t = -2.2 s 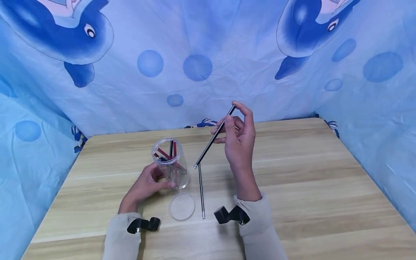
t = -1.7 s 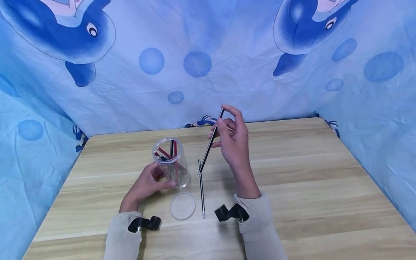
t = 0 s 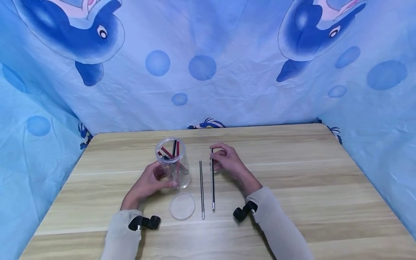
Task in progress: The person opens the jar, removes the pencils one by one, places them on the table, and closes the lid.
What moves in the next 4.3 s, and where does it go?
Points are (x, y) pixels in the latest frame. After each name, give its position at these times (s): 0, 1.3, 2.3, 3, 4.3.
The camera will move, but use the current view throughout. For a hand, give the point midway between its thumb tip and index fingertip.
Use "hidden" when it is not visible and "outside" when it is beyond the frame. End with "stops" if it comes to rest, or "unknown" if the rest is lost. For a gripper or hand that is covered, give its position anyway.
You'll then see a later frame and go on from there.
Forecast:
black striped pencil: (213, 180) (209, 185) (213, 187) (211, 186) (212, 206)
right hand: (207, 152) (202, 161) (202, 163) (202, 163) (204, 149)

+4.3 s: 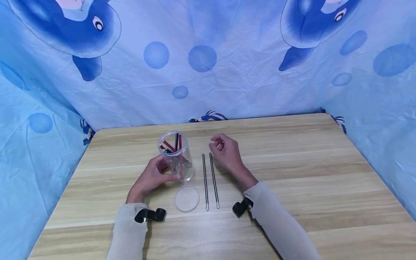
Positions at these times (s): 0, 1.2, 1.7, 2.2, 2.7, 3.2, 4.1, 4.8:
blue striped pencil: hidden hidden hidden hidden hidden (177, 142) (190, 131) (216, 125)
right hand: (206, 143) (159, 158) (160, 157) (160, 156) (162, 153) (173, 134) (202, 109) (242, 106)

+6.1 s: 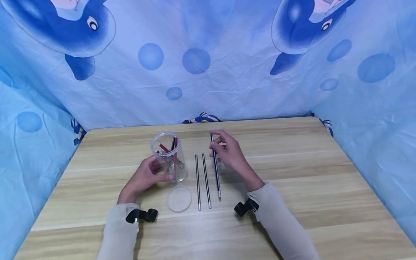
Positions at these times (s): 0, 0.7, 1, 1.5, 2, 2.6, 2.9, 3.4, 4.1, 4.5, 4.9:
blue striped pencil: (216, 167) (213, 175) (215, 174) (214, 174) (212, 174) (208, 172) (208, 171) (205, 156) stops
right hand: (207, 137) (204, 153) (205, 154) (205, 157) (205, 157) (205, 157) (206, 156) (206, 154) (207, 152) (193, 145) (167, 146)

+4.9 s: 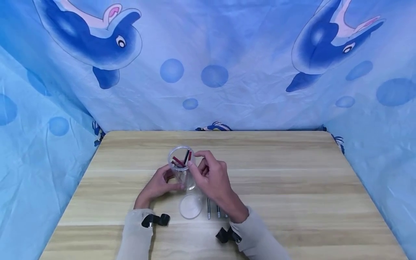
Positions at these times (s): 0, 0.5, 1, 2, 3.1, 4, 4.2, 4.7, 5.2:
blue striped pencil: hidden hidden hidden hidden (178, 167) (192, 160) (195, 159) (196, 159) (205, 156)
right hand: (186, 161) (173, 169) (169, 170) (170, 174) (172, 171) (193, 157) (196, 155) (197, 154) (217, 140)

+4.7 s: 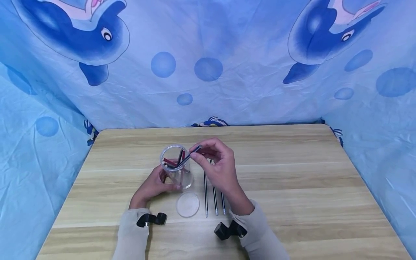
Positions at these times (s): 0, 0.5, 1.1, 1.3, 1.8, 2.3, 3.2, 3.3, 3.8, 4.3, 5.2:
blue striped pencil: (188, 157) (201, 154) (230, 149) (241, 150) (251, 154) (243, 159) (236, 169) (236, 172) (232, 181) (231, 185) (231, 186)
right hand: (190, 151) (210, 136) (239, 132) (249, 129) (253, 126) (242, 128) (229, 145) (227, 148) (223, 160) (221, 165) (221, 166)

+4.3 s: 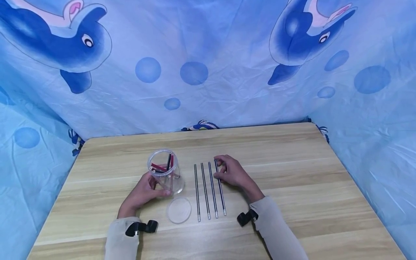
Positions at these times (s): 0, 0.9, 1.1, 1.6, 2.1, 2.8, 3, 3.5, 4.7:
dark blue pencil: hidden hidden hidden hidden hidden hidden hidden (159, 172) (166, 166)
right hand: (211, 168) (211, 168) (211, 167) (211, 161) (184, 155) (166, 153) (163, 155) (155, 162) (161, 158)

